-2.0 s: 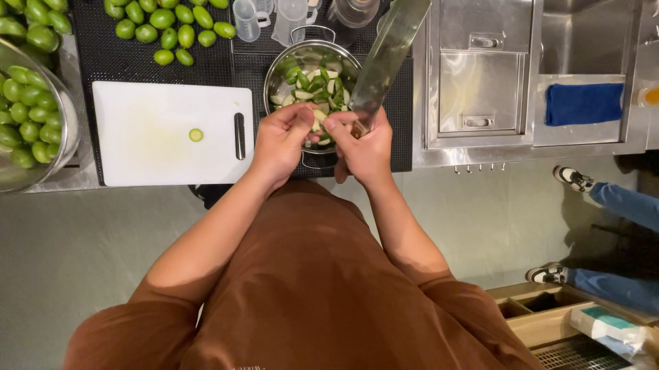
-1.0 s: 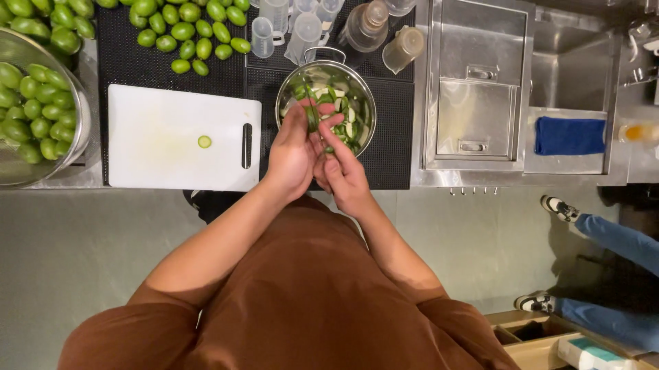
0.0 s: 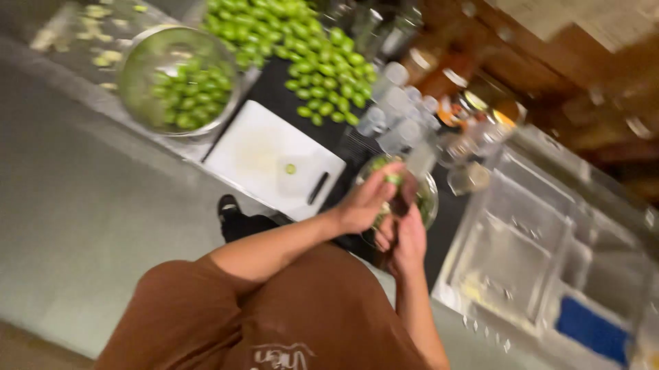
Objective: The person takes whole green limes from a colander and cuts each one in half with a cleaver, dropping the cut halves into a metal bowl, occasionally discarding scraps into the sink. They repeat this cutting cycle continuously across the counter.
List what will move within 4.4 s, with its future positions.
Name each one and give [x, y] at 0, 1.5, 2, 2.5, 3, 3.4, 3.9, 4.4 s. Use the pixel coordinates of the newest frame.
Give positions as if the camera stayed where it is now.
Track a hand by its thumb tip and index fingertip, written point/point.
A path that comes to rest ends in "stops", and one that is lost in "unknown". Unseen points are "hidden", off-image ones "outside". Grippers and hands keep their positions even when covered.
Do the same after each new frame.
steel cleaver: [411, 181] [405, 179] [393, 170] [376, 175] [422, 177] [421, 181] [403, 164] [390, 175]
small oval green lime: [392, 180] [381, 185] [368, 171] [364, 194] [363, 192] [370, 200] [357, 184] [379, 192]
left hand: [390, 185]/[400, 170] [399, 184]/[413, 192] [386, 175]/[395, 180] [375, 186]/[386, 182] [375, 186]/[374, 190] [367, 194]/[371, 194] [351, 171]/[364, 176] [370, 178]/[389, 187]
right hand: [411, 215]/[399, 192] [382, 215]/[384, 213] [375, 212]/[375, 211] [370, 223]/[380, 202] [376, 203]/[396, 193] [381, 200]/[393, 194] [406, 211]/[394, 192] [391, 225]/[387, 198]

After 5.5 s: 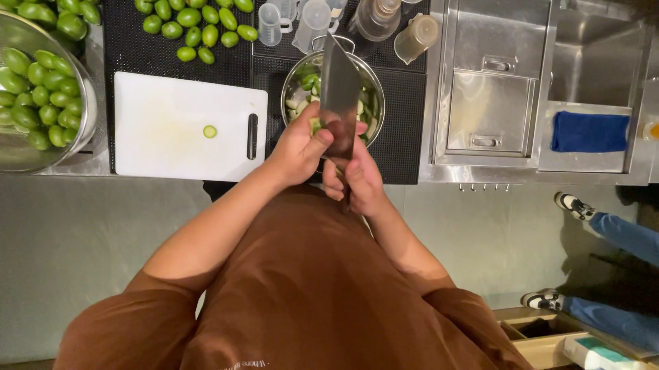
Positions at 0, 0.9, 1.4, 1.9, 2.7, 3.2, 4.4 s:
steel cleaver: [339, 101] [323, 88] [335, 95] [326, 94] [322, 85] [371, 79] [328, 99]
left hand: [324, 136]/[343, 110] [323, 107]/[334, 110] [325, 111]/[342, 101] [328, 113]/[340, 103] [288, 100]/[305, 97] [317, 117]/[320, 110] [308, 112]/[310, 108]
right hand: [358, 163]/[330, 131] [329, 149]/[334, 123] [329, 140]/[327, 129] [320, 141]/[322, 151] [324, 131]/[333, 119] [324, 135]/[353, 100] [352, 146]/[345, 120]

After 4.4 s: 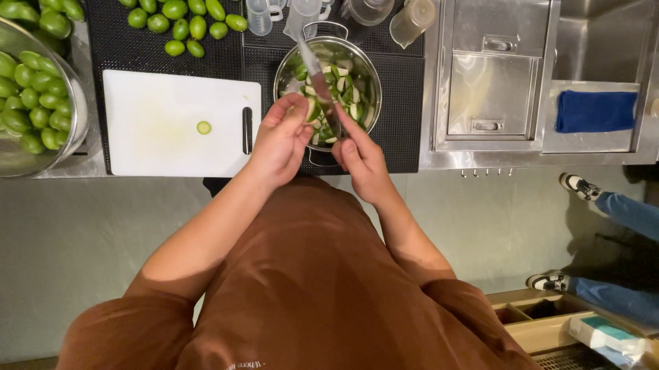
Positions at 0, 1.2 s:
steel cleaver: [320, 88] [292, 122]
small oval green lime: [311, 109] [326, 114]
left hand: [300, 102]/[302, 97] [319, 130]/[319, 99]
right hand: [346, 139]/[339, 111] [320, 164]/[339, 107]

